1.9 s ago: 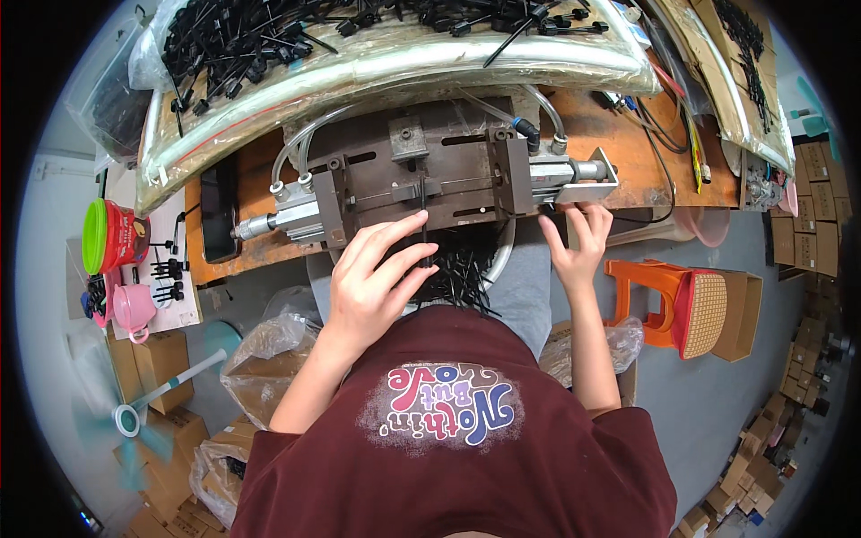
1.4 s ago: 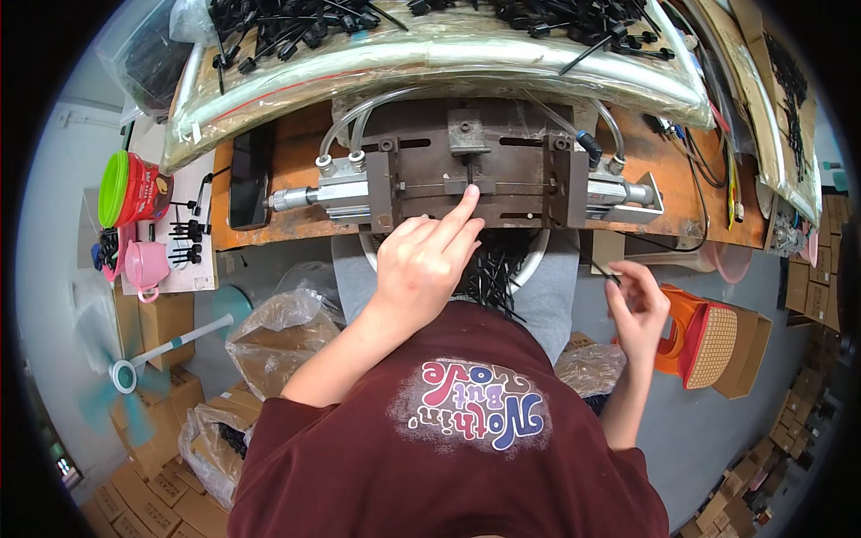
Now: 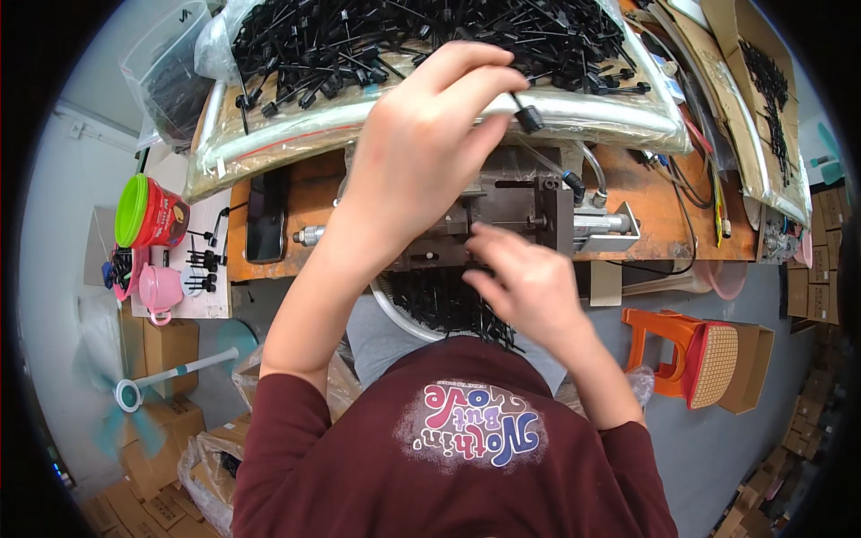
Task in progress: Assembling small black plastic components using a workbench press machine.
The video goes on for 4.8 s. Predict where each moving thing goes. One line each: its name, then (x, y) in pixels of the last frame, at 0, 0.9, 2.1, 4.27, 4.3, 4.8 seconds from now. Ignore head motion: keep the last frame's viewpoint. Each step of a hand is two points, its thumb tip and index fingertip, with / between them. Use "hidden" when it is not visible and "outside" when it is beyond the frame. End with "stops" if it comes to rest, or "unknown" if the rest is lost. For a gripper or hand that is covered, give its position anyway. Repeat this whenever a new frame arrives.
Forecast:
black plastic stem with cap: (522, 110) (467, 215) hidden hidden hidden hidden
black plastic stem with cap: hidden (521, 49) (491, 232) hidden hidden hidden
bunch of black plastic stems: hidden hidden hidden outside outside (550, 132)
left hand: (505, 122)/(518, 87) (466, 283)/(470, 266) (490, 91)/(488, 91) (483, 275)/(479, 240) (484, 263)/(473, 217) (458, 284)/(464, 236)
right hand: (486, 265)/(486, 242) (517, 65)/(508, 25) (499, 272)/(497, 253) outside outside (561, 102)/(552, 102)

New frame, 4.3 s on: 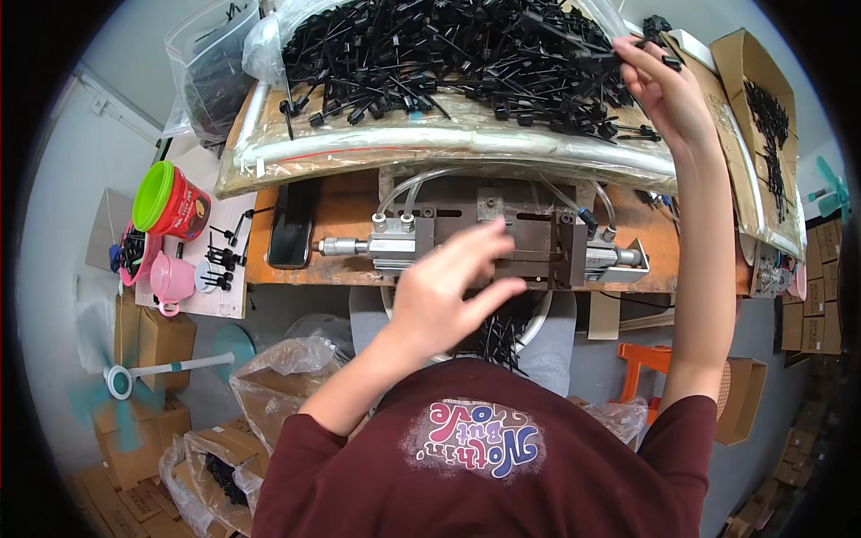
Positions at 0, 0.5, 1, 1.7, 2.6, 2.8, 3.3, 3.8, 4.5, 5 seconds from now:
bunch of black plastic stems: (605, 52) (576, 173) (571, 229) (519, 287) (438, 293) (428, 285) (452, 289) (443, 275) (435, 270) (413, 252)
black plastic stem with cap: hidden hidden hidden (562, 260) (495, 253) (495, 242) (492, 257) hidden hidden hidden
black plastic stem with cap: hidden hidden hidden hidden hidden hidden (482, 293) (496, 244) hidden hidden
black plastic stem with cap: hidden hidden hidden hidden hidden hidden hidden hidden (508, 270) (494, 243)
left hand: (507, 285)/(503, 242) (490, 300)/(501, 257) (486, 300)/(494, 284) (527, 318)/(527, 276) (437, 280)/(457, 291) (434, 274)/(454, 279) (467, 288)/(487, 279) (443, 269)/(465, 269) (446, 278)/(464, 280) (429, 262)/(451, 257)
right hand: (625, 46)/(619, 42) (589, 148)/(579, 147) (582, 211)/(574, 209) (529, 266)/(521, 258) (503, 313)/(501, 296) (503, 305)/(500, 290) (493, 330)/(491, 313) (499, 304)/(498, 288) (500, 318)/(506, 298) (500, 306)/(500, 291)

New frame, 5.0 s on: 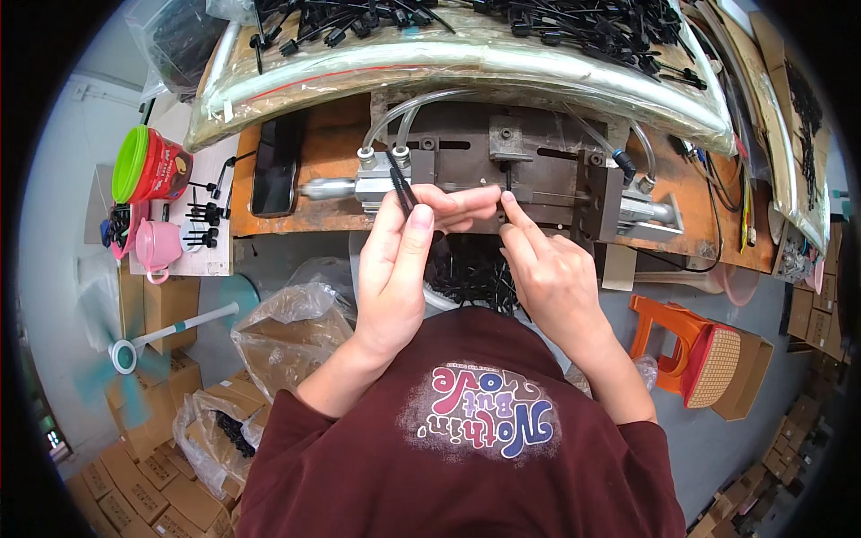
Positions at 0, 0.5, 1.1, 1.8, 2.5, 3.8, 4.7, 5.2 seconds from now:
bunch of black plastic stems: (405, 195) (458, 219) (490, 200) (508, 180) hidden hidden hidden hidden
black plastic stem with cap: hidden (525, 217) (508, 184) hidden hidden hidden hidden hidden
bunch of black plastic stems: hidden hidden hidden (593, 33) (584, 9) (528, 175) (421, 215) (436, 225)
black plastic stem with cap: hidden hidden hidden hidden hidden (658, 120) (508, 185) (508, 203)
left hand: (425, 207)/(454, 201) (467, 226)/(488, 198) (458, 253)/(469, 196) (507, 255)/(503, 235) (504, 255)/(503, 237) (554, 186)/(557, 200) (427, 204)/(454, 211) (453, 211)/(482, 208)
right hand: (513, 256)/(514, 238) (521, 269)/(526, 249) (511, 255)/(514, 237) (620, 40)/(595, 4) (595, 14)/outside (658, 115)/(655, 93) (511, 251)/(508, 235) (499, 269)/(500, 241)

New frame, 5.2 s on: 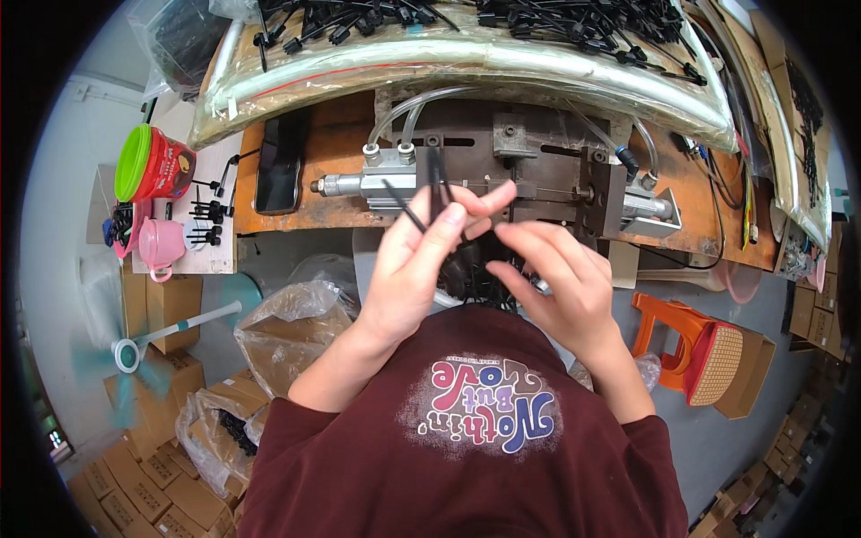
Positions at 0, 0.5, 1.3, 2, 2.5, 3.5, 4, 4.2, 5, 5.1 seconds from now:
bunch of black plastic stems: (441, 222) (429, 216) (466, 222) (404, 214) (450, 216) (467, 196) (487, 197) (514, 180) stops
black plastic stem with cap: hidden hidden (495, 222) (513, 184) hidden hidden hidden hidden hidden hidden
black plastic stem with cap: hidden hidden hidden hidden (467, 252) (513, 178) (510, 201) hidden hidden hidden
bunch of black plastic stems: hidden hidden hidden hidden hidden hidden hidden (536, 9) outside outside
left hand: (457, 208)/(486, 205) (448, 205)/(470, 207) (477, 222)/(499, 223) (408, 190)/(443, 183) (467, 202)/(505, 194) (469, 254)/(468, 172) (492, 261)/(488, 235) (509, 256)/(508, 237) (512, 248)/(510, 233) (513, 255)/(511, 239)
right hand: (504, 266)/(505, 237) (517, 260)/(517, 239) (505, 278)/(505, 255) (512, 261)/(510, 235) (492, 296)/(488, 276) (525, 252)/(523, 241) (540, 133)/(549, 105) (549, 27)/outside outside outside

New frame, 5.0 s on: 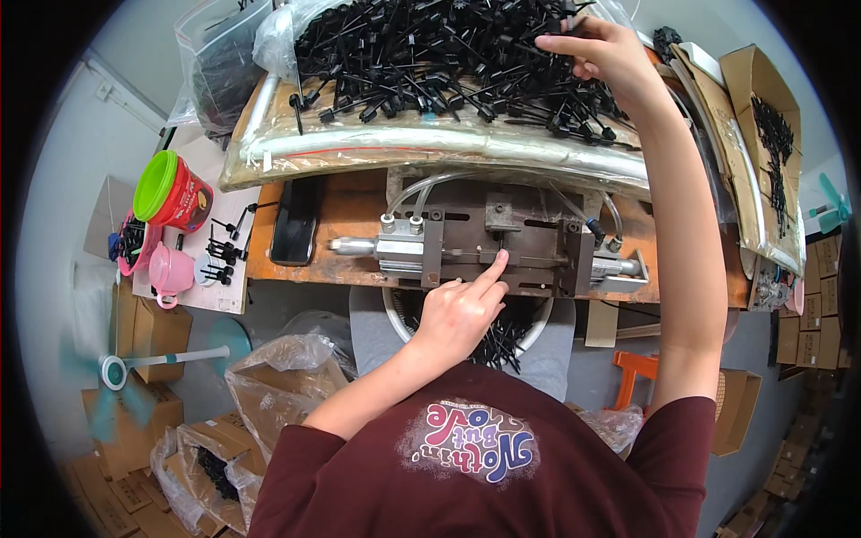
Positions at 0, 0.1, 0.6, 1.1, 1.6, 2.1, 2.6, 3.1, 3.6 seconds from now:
bunch of black plastic stems: (554, 43) (576, 30) (598, 48) (572, 131) (555, 230) (551, 253) (591, 242) (578, 273) (553, 296)
black plastic stem with cap: hidden hidden hidden hidden hidden (517, 286) (500, 254) (501, 254) hidden
left hand: (498, 308)/(497, 295) (499, 314)/(498, 299) (517, 354)/(522, 308) (489, 174)/(475, 119) (518, 258)/(528, 193) (513, 333)/(517, 303) (500, 314)/(495, 298) (496, 302)/(498, 283) (509, 339)/(526, 312)
right hand: (544, 45)/(557, 41) (568, 37)/(576, 37) (586, 47)/(590, 47) (596, 110)/(591, 109) (548, 239)/(552, 220) (553, 275)/(554, 255) (592, 244)/(598, 233) (588, 263)/(583, 255) (557, 284)/(546, 273)

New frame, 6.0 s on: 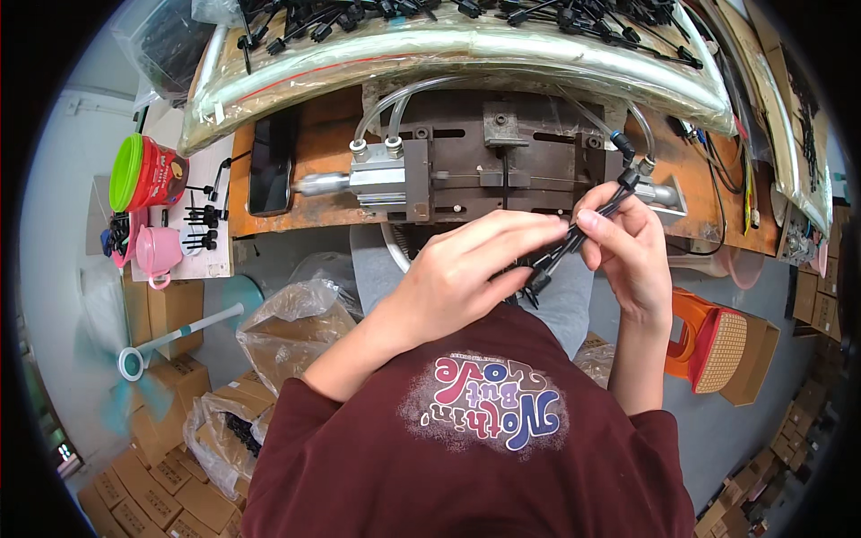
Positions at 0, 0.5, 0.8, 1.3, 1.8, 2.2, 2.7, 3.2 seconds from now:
bunch of black plastic stems: (576, 235) (559, 260) (557, 252) (592, 238) (590, 227) (608, 215) (605, 221) (647, 190)
black plastic stem with cap: hidden hidden (523, 225) (506, 170) (505, 188) hidden hidden hidden
black plastic stem with cap: hidden hidden hidden hidden (543, 265) (506, 185) (506, 173) (501, 178)
left hand: (522, 264)/(556, 226) (516, 315)/(540, 276) (510, 274)/(518, 241) (506, 242)/(507, 222) (527, 293)/(540, 255) (501, 261)/(504, 239) (506, 251)/(513, 222) (502, 249)/(503, 229)
right hand: (589, 215)/(584, 204) (559, 242)/(549, 226) (557, 238)/(545, 221) (592, 227)/(592, 215) (585, 217)/(583, 201) (607, 205)/(603, 188) (609, 208)/(602, 199) (637, 185)/(626, 153)

